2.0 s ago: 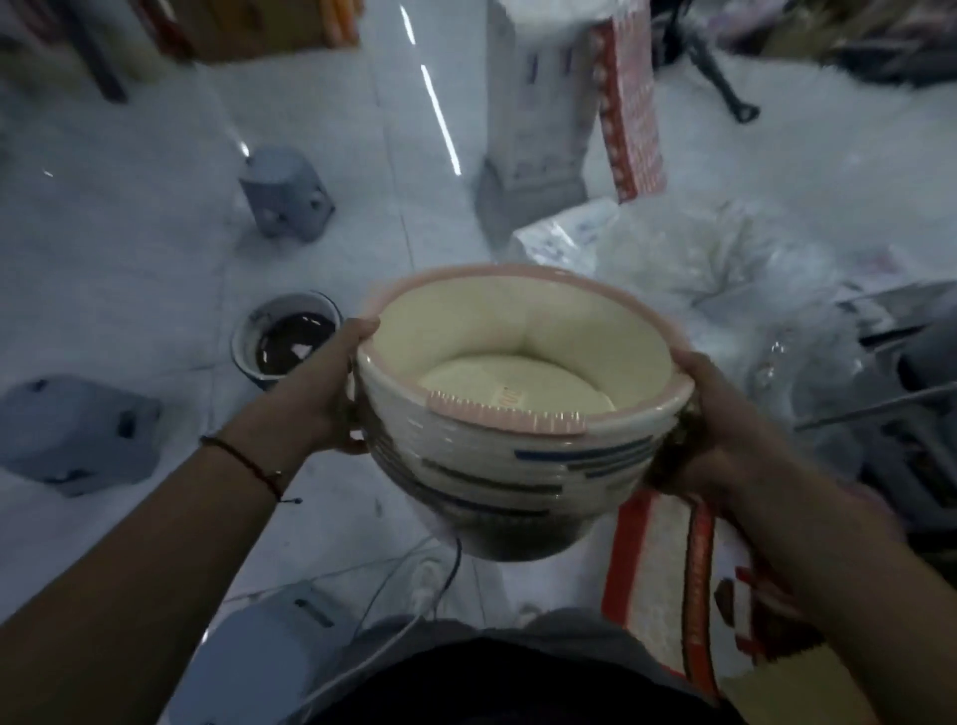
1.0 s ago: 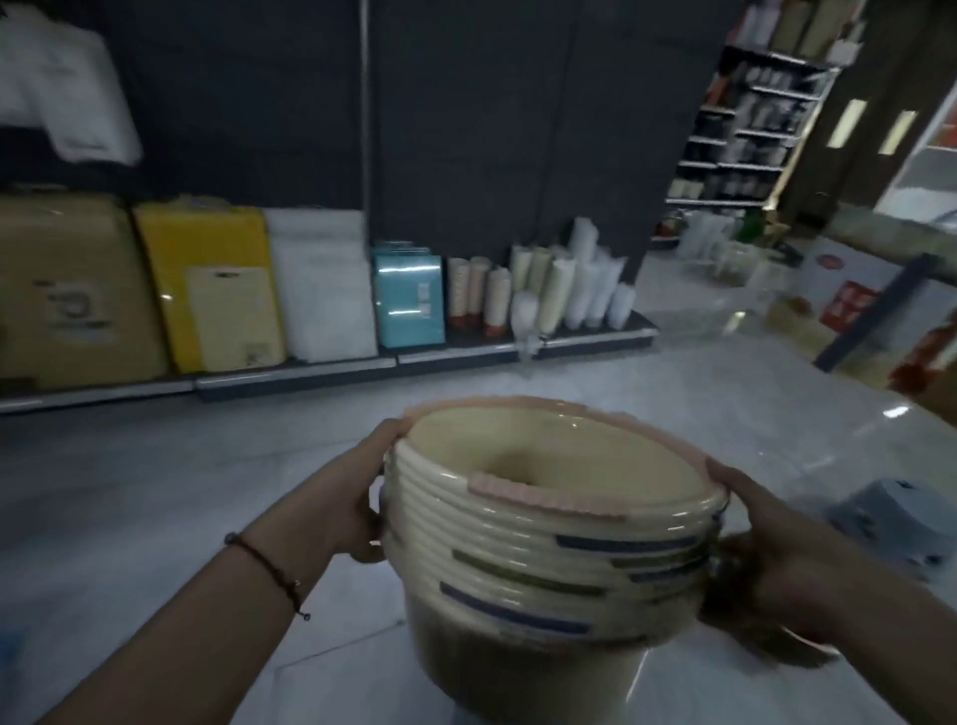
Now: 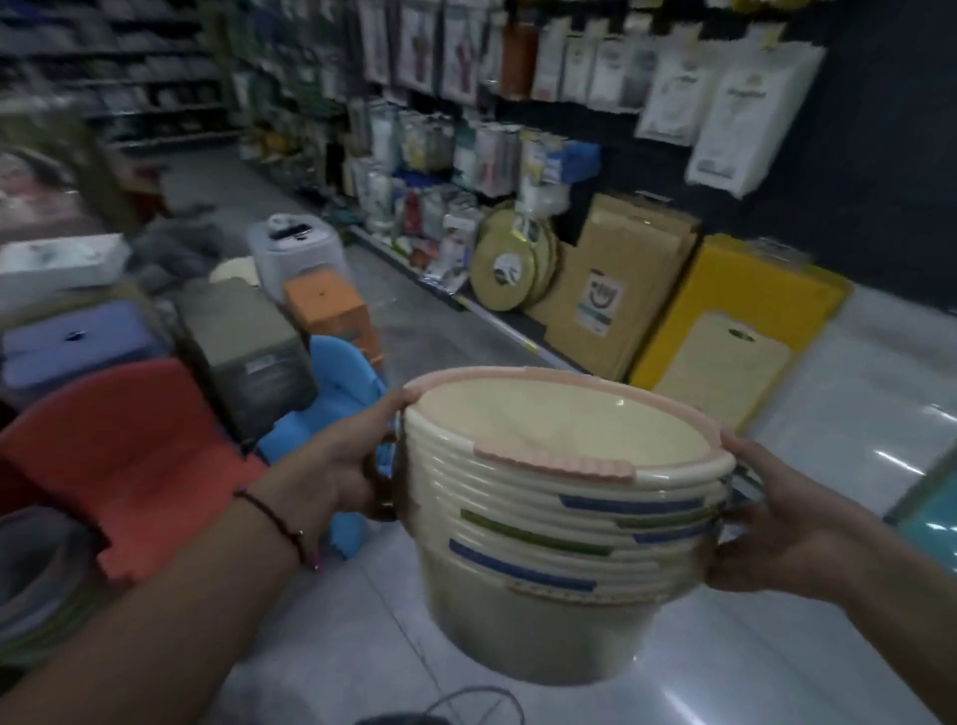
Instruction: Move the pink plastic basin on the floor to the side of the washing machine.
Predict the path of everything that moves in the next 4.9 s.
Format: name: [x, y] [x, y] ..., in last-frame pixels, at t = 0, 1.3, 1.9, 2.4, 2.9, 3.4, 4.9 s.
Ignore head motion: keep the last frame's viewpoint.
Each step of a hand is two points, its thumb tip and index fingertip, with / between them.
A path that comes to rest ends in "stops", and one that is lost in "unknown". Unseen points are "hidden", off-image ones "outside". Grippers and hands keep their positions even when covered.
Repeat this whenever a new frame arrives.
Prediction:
stack of cream plastic basins with pink rim: [561, 508] [506, 234] [440, 190] [418, 173] [386, 151] [330, 161] [243, 254]
left hand: [429, 391]/[424, 438] [453, 192]/[453, 220] [389, 159]/[386, 190] [371, 143]/[371, 169] [350, 133]/[358, 141] [291, 153]/[295, 171] [263, 259]/[257, 269]
right hand: [705, 434]/[690, 501] [547, 184]/[545, 207] [460, 141]/[459, 158] unknown

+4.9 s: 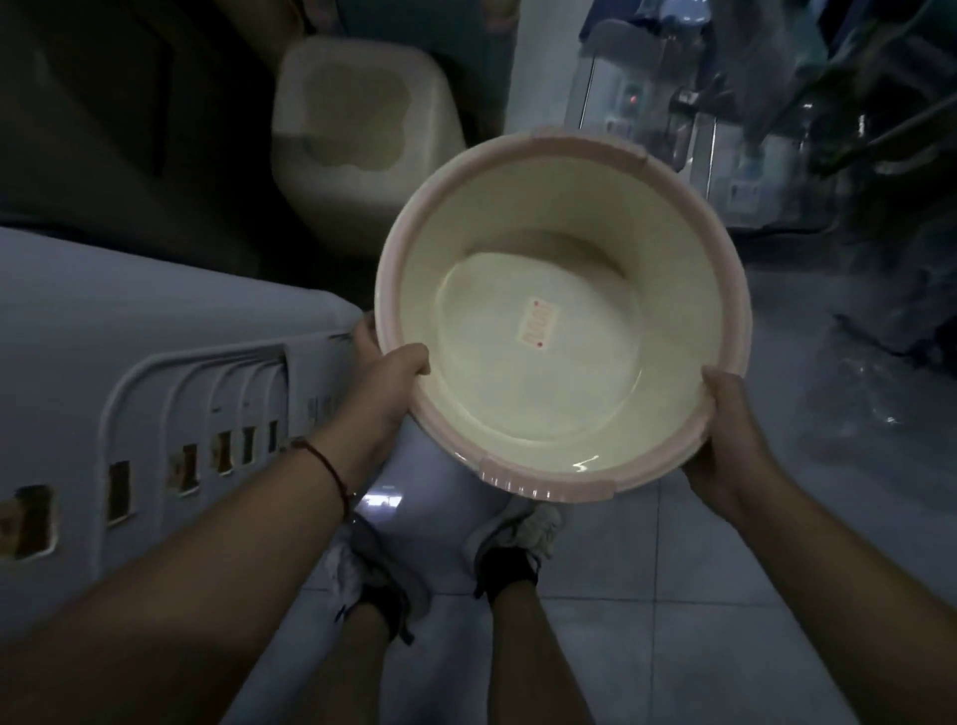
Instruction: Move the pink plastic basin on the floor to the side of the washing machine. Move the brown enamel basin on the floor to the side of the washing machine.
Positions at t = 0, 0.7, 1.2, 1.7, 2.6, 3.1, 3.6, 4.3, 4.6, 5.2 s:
left hand: [421, 365]/[393, 317] [425, 379]/[399, 337] unknown
right hand: [698, 369]/[668, 369] [672, 394]/[675, 405] unknown

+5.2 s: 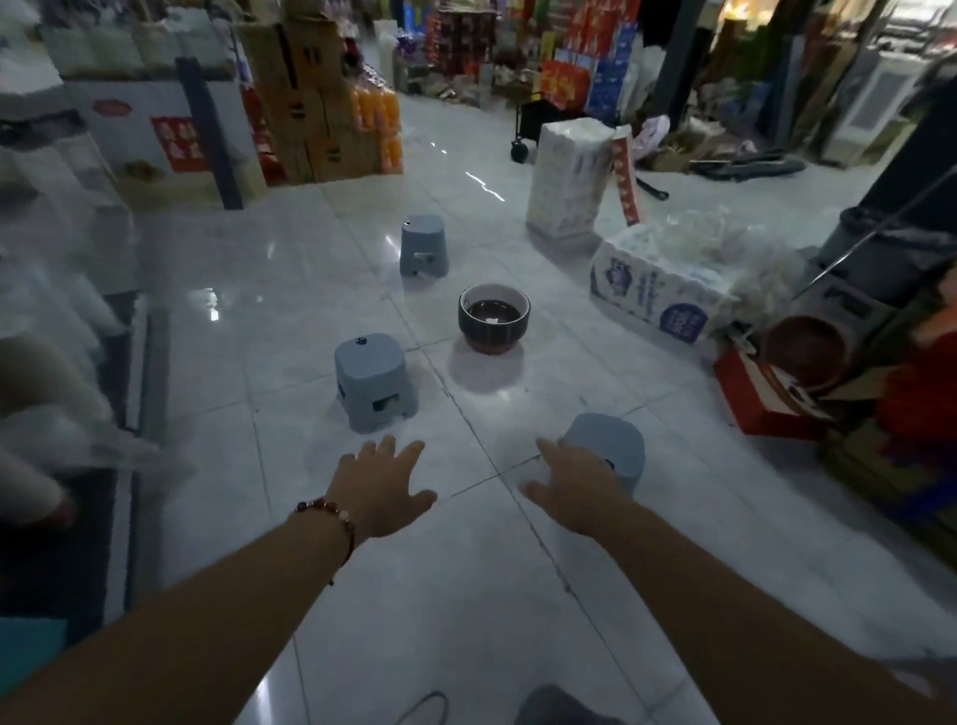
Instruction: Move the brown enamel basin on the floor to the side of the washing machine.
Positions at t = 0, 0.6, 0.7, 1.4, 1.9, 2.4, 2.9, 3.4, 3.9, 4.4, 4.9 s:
stack of brown basins with white inner wall: [493, 317] [493, 317] [493, 317] [493, 317] [493, 317] [496, 317] [497, 286] [534, 192] [585, 170] [577, 247] [597, 439]
left hand: [436, 490]/[418, 436] [448, 283]/[437, 267] [446, 262]/[438, 249] [469, 206]/[469, 200] [487, 251]/[481, 253] [465, 297]/[471, 306] [473, 264]/[472, 278] [511, 159]/[511, 176] [597, 120]/[590, 144] [647, 179]/[637, 212] [734, 385]/[713, 418]
right hand: [519, 480]/[541, 436] [501, 275]/[514, 263] [494, 255]/[507, 244] [508, 215]/[519, 211] [516, 258]/[524, 259] [522, 306]/[515, 315] [527, 272]/[521, 292] [573, 172]/[561, 198] [599, 143]/[582, 177] [536, 201]/[518, 256] [543, 406]/[506, 444]

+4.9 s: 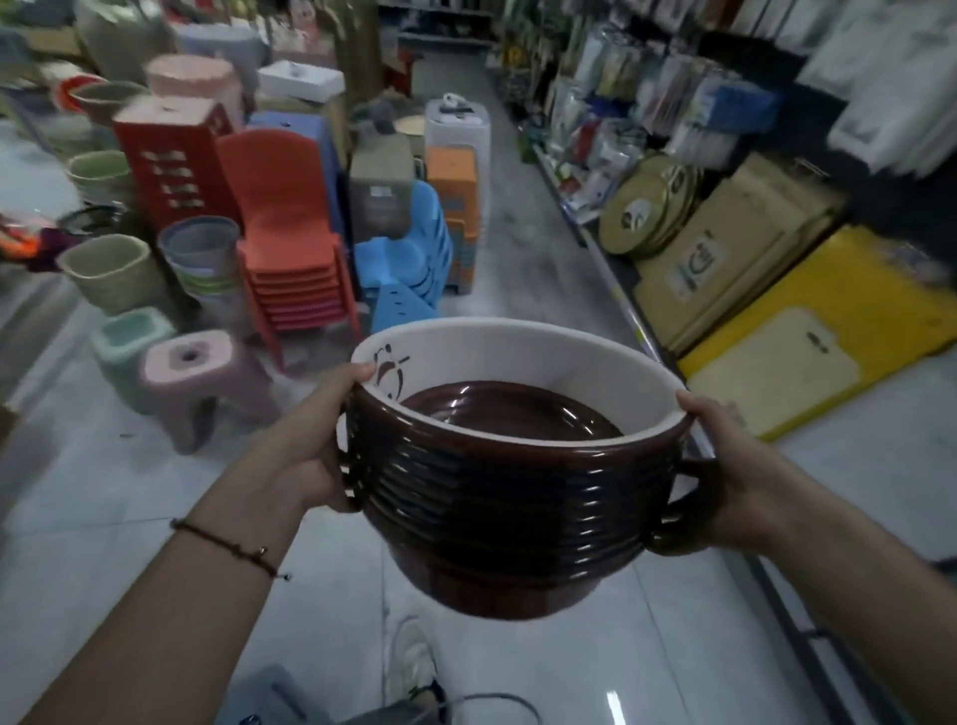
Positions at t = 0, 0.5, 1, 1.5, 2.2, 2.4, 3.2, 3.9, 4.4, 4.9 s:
stack of brown basins with white inner wall: [516, 460] [596, 304] [609, 201] [592, 147] [589, 89] [576, 76] [546, 49] [474, 38] [416, 70] [416, 107]
left hand: [385, 371]/[392, 402] [543, 204]/[513, 249] [561, 140]/[547, 170] [559, 96]/[558, 117] [561, 55]/[558, 73] [545, 46]/[545, 64] [521, 23]/[523, 38] [452, 27]/[459, 29] [415, 69]/[416, 74] [428, 107]/[420, 114]
right hand: [660, 399]/[645, 465] [703, 276]/[677, 323] [684, 161]/[669, 201] [643, 120]/[635, 153] [626, 64]/[620, 84] [607, 44]/[603, 67] [569, 31]/[567, 48] [480, 22]/[482, 37] [422, 58]/[423, 68] [425, 97]/[424, 101]

